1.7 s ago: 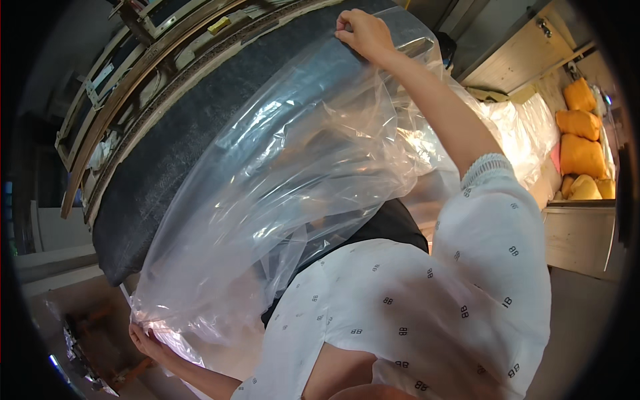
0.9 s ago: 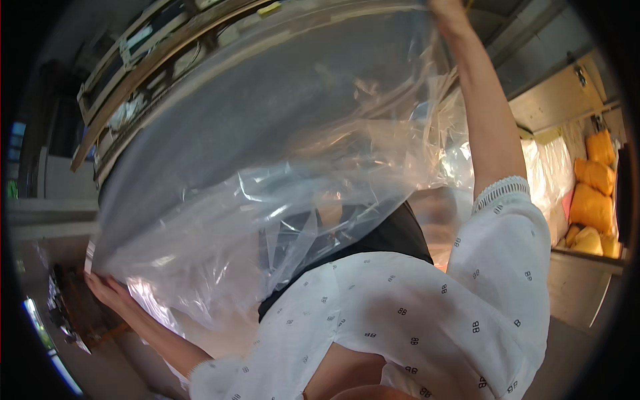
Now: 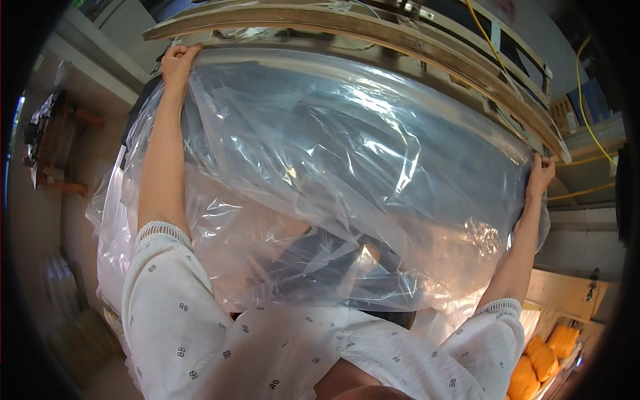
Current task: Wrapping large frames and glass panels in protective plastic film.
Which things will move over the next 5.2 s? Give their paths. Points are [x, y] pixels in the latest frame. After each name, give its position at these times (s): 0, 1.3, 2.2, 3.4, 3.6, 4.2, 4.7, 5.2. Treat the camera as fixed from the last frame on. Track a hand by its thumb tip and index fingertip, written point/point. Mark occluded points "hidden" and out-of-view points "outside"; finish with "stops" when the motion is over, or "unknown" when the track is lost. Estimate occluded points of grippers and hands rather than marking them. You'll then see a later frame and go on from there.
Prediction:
large clear plastic film cover: [330, 185] [339, 221] [384, 271] [379, 207] [383, 204] [398, 205] [389, 235] [415, 269]
left hand: [198, 47]/[191, 53] [55, 161]/[57, 153] [368, 200]/[370, 188] [380, 64]/[368, 63] [386, 69]/[362, 72] [382, 69]/[358, 74] [317, 131]/[315, 144] [353, 156]/[361, 143]
right hand: [538, 154]/[540, 158] [482, 198]/[478, 183] [478, 225]/[490, 210] [498, 123]/[498, 124] [499, 126]/[508, 131] [526, 133]/[522, 138] [496, 179]/[493, 171] [495, 223]/[500, 216]

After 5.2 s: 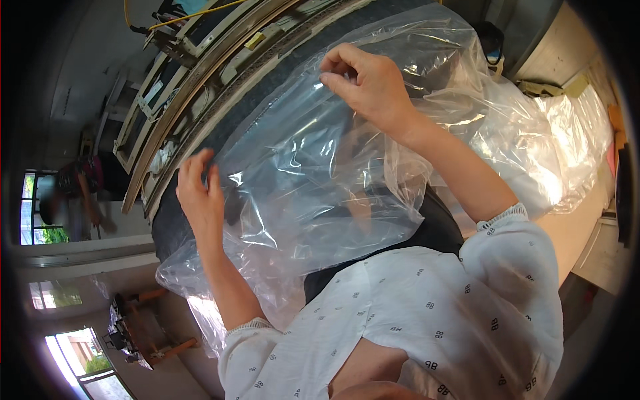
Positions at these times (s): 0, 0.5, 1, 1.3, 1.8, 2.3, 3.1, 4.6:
large clear plastic film cover: [315, 175] [343, 163] [344, 156] [345, 166] [357, 198] [382, 192] [280, 189] [259, 220]
left hand: [215, 166]/[212, 157] [331, 67]/[333, 52] [313, 69]/[311, 64] [268, 94]/[254, 88] [134, 252]/[128, 253] [148, 223]/[146, 227] [151, 239]/[153, 241] [152, 223]/[153, 224]
right hand: [328, 79]/[331, 70] [353, 86]/[347, 68] [377, 35]/[370, 15] [330, 51]/[337, 48] [457, 162]/[463, 160] [546, 82]/[546, 82] [436, 3]/[436, 2] [288, 246]/[294, 247]

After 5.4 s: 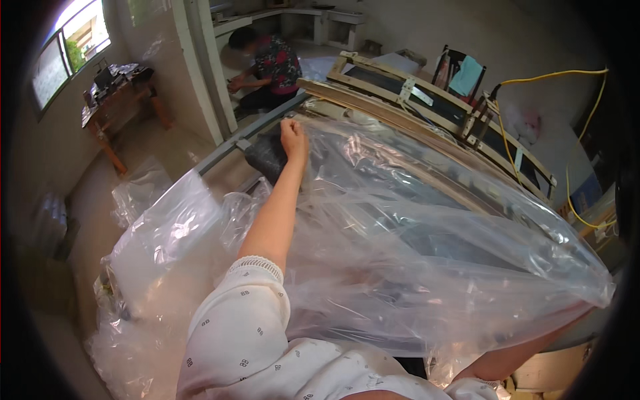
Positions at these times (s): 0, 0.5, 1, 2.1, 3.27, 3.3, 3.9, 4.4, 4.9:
large clear plastic film cover: [400, 245] [393, 267] [397, 285] [423, 304] [392, 265] [390, 265] [395, 256] [393, 250] [386, 241]
left hand: [289, 125]/[287, 125] [285, 122]/[282, 122] [288, 125]/[286, 128] [224, 119]/[220, 118] [297, 117]/[294, 116] [299, 117]/[295, 116] [305, 113]/[298, 113] [290, 109]/[291, 111] [291, 102]/[295, 109]

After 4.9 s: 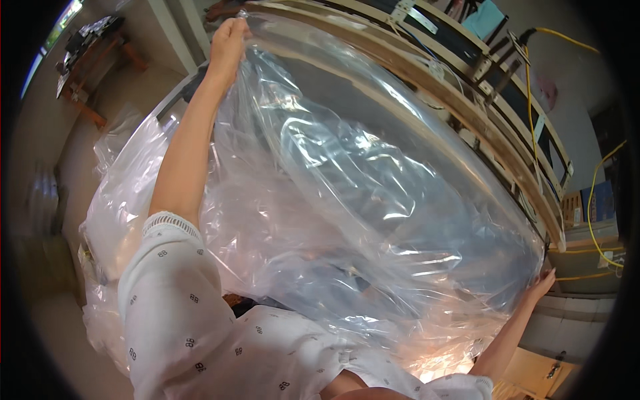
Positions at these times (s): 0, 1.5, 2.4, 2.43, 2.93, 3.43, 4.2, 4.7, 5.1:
large clear plastic film cover: [360, 205] [380, 245] [462, 306] [462, 306] [448, 282] [423, 290] [382, 277] [388, 237] [395, 231]
left hand: [242, 23]/[248, 31] [301, 50]/[306, 38] [443, 169]/[439, 166] [444, 170]/[440, 166] [437, 182]/[436, 179] [280, 190]/[274, 187] [209, 180]/[211, 178] [315, 54]/[315, 55] [333, 52]/[324, 54]
right hand: [554, 269]/[549, 268] [501, 345]/[506, 338] [531, 314]/[528, 313] [530, 313]/[527, 312] [539, 279]/[541, 276] [519, 238]/[518, 237] [508, 219]/[506, 215] [525, 220]/[524, 219] [524, 213]/[527, 217]

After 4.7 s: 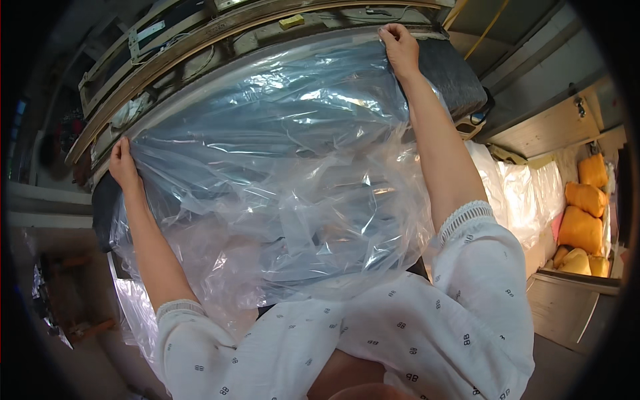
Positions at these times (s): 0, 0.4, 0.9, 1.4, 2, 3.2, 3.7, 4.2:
large clear plastic film cover: [285, 175] [286, 165] [282, 156] [302, 164] [395, 212] [218, 240] [226, 235] [282, 211]
left hand: [124, 140]/[126, 139] [130, 124]/[129, 131] [123, 135]/[124, 147] [101, 177]/[106, 179] [291, 70]/[291, 52] [333, 230]/[333, 228] [61, 293]/[63, 287] [262, 216]/[261, 206]
right hand: [382, 31]/[384, 31] [377, 28]/[386, 27] [398, 18]/[407, 27] [398, 50]/[402, 57] [485, 138]/[468, 135] [416, 114]/[403, 116] [450, 118]/[441, 112] [502, 46]/[511, 28]

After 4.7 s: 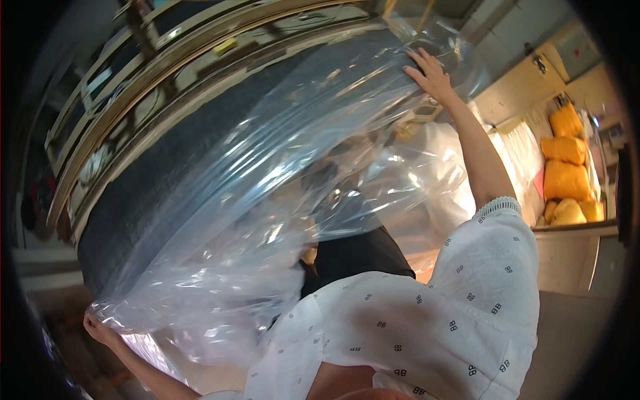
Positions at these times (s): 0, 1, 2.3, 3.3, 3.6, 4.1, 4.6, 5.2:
large clear plastic film cover: [285, 190] [253, 223] [227, 271] [306, 195] [295, 200] [284, 212] [228, 226] [228, 199]
left hand: [90, 309]/[89, 306] [80, 245]/[81, 247] [84, 232]/[85, 230] [85, 277]/[83, 278] [81, 297]/[84, 296] [95, 347]/[93, 341] [74, 251]/[75, 249] [82, 208]/[83, 208]
right hand: [412, 73]/[420, 57] [376, 82]/[381, 94] [542, 166]/[542, 157] [418, 54]/[428, 41] [386, 100]/[380, 77] [361, 69]/[360, 63] [397, 21]/[397, 18] [397, 22]/[399, 22]

